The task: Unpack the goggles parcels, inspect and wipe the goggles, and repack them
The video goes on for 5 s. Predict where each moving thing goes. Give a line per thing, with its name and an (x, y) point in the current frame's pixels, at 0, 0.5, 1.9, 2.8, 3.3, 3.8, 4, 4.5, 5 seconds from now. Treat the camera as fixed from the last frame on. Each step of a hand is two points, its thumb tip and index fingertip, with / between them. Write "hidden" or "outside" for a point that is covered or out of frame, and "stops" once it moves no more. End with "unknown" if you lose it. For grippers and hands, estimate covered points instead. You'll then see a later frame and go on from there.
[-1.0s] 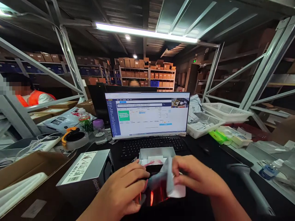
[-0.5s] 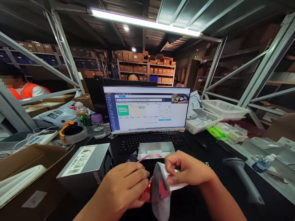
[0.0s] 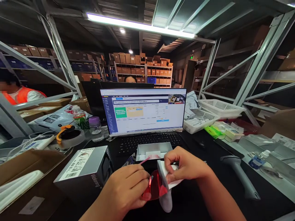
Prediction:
pink mirrored goggles: (154, 185) (158, 175) (147, 168) (131, 155) (129, 164) (140, 163) (139, 161) (143, 162) (144, 162)
light gray cleaning cloth: (166, 183) (168, 180) (157, 185) (143, 169) (154, 158) (170, 151) (151, 169) (153, 169) (150, 165)
left hand: (150, 186)/(149, 189) (147, 178)/(149, 183) (153, 190)/(148, 183) (129, 161)/(135, 151) (126, 171)/(127, 152) (131, 173)/(133, 152) (135, 168)/(133, 149) (136, 173)/(136, 150) (136, 172)/(138, 148)
right hand: (163, 188)/(173, 176) (174, 162)/(180, 153) (154, 174)/(163, 174) (147, 175)/(152, 183) (163, 150)/(163, 151) (168, 135)/(168, 140) (159, 156)/(149, 154) (150, 183)/(146, 174) (144, 178)/(142, 170)

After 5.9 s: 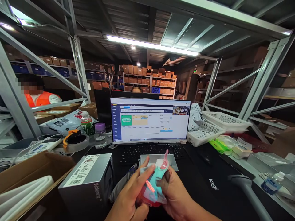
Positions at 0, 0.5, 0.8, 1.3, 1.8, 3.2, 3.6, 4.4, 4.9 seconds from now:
pink mirrored goggles: (153, 186) (155, 179) (145, 170) (146, 165) (143, 173) (141, 170) (146, 169) (152, 170) (151, 167)
light gray cleaning cloth: (160, 177) (164, 168) (184, 144) (155, 171) (158, 161) (153, 193) (153, 178) (151, 188) (154, 188)
left hand: (141, 198)/(152, 167) (141, 190)/(150, 164) (134, 181)/(140, 156) (138, 184)/(143, 161) (139, 180)/(145, 160) (134, 177)/(138, 158) (142, 183)/(147, 162) (145, 188)/(147, 166) (143, 187)/(153, 167)
right hand: (157, 182)/(155, 169) (166, 159)/(162, 157) (184, 148)/(186, 140) (145, 211)/(134, 194) (163, 180)/(150, 173) (168, 186)/(163, 184) (153, 183)/(156, 181) (148, 189)/(159, 190) (157, 183)/(168, 176)

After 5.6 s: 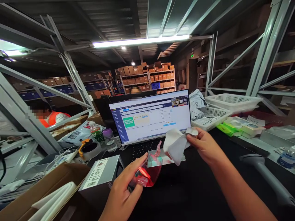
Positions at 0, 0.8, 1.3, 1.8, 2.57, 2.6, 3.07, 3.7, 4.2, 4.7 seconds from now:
pink mirrored goggles: (150, 169) (154, 181) (147, 189) (145, 175) (150, 160) (150, 160) (159, 159) (161, 169) (156, 156) (162, 157)
light gray cleaning cloth: (177, 144) (165, 171) (165, 193) (160, 207) (156, 191) (155, 191) (165, 197) (176, 169) (152, 185) (166, 186)
left hand: (138, 179)/(146, 158) (141, 184)/(155, 165) (138, 180)/(145, 169) (146, 195)/(153, 191) (152, 190)/(149, 170) (151, 189)/(149, 171) (156, 191)/(159, 172) (154, 187)/(163, 172) (153, 188)/(151, 163) (153, 189)/(161, 176)
right hand: (185, 135)/(187, 135) (166, 169)/(179, 169) (165, 196)/(175, 189) (163, 198)/(167, 207) (156, 177)/(167, 184) (156, 179)/(166, 186) (157, 187)/(178, 185) (168, 151)/(166, 147) (153, 179)/(169, 190) (164, 186)/(182, 178)

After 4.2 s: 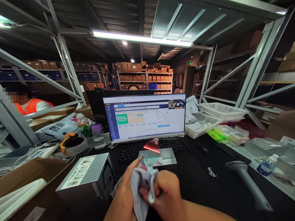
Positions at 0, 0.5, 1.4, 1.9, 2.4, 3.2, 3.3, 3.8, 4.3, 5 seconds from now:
pink mirrored goggles: (150, 157) (155, 159) (130, 151) (145, 159) (146, 165) (149, 172) (149, 173) (145, 159) (161, 148) (202, 172)
light gray cleaning cloth: (143, 187) (157, 188) (194, 151) stops
gray pouch with blue drawstring: (118, 186) (118, 186) (118, 186) (118, 186) (118, 186) (118, 186) (118, 186) (118, 186) (118, 186) (131, 188)
left hand: (143, 190)/(144, 163) (143, 192)/(153, 178) (135, 171)/(126, 160) (141, 178)/(140, 171) (127, 161)/(127, 153) (126, 175)/(131, 173) (125, 178)/(130, 176) (121, 171)/(121, 173) (134, 166)/(135, 154) unknown
right hand: (145, 181)/(160, 193) (157, 189)/(176, 181) (160, 157)/(154, 148) (166, 153)/(158, 149) (168, 154)/(159, 152) (158, 156)/(157, 152) (155, 156)/(155, 153) (154, 157)/(152, 156) (176, 147)/(170, 146) (213, 176)/(208, 173)

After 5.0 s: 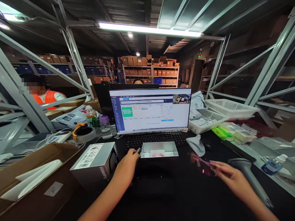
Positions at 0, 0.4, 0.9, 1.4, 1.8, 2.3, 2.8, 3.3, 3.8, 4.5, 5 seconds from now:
pink mirrored goggles: (203, 166) (202, 173) stops
gray pouch with blue drawstring: (136, 176) (141, 174) (139, 178) (136, 170) (134, 172) (137, 177) (133, 181) (143, 181) (146, 182) (145, 179) (141, 180)
right hand: (214, 170)/(208, 167) (219, 194)/(207, 179) (167, 198)/(156, 192) (126, 210)/(117, 201) (124, 207)/(126, 210) (135, 214)/(136, 214) (135, 178)/(135, 178) (138, 170)/(145, 165) (146, 169)/(149, 164) (145, 171)/(150, 150) (146, 165)/(150, 159)

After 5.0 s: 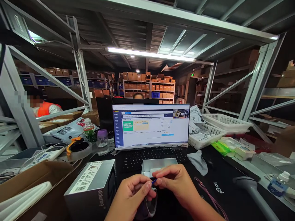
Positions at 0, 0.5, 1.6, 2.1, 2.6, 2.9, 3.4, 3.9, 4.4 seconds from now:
gray pouch with blue drawstring: (148, 204) (147, 206) (149, 207) (148, 207) (153, 183) (152, 185) (145, 210) (145, 212) (143, 208)
left hand: (154, 180)/(154, 187) (154, 180)/(153, 190) (154, 185)/(154, 196) unknown
right hand: (154, 185)/(157, 178) (154, 182)/(153, 182) (152, 195)/(144, 193) (152, 199)/(141, 201) (152, 183)/(157, 169) (153, 180)/(155, 170) (154, 194)/(151, 181) (153, 185)/(153, 187) (158, 172)/(159, 175)

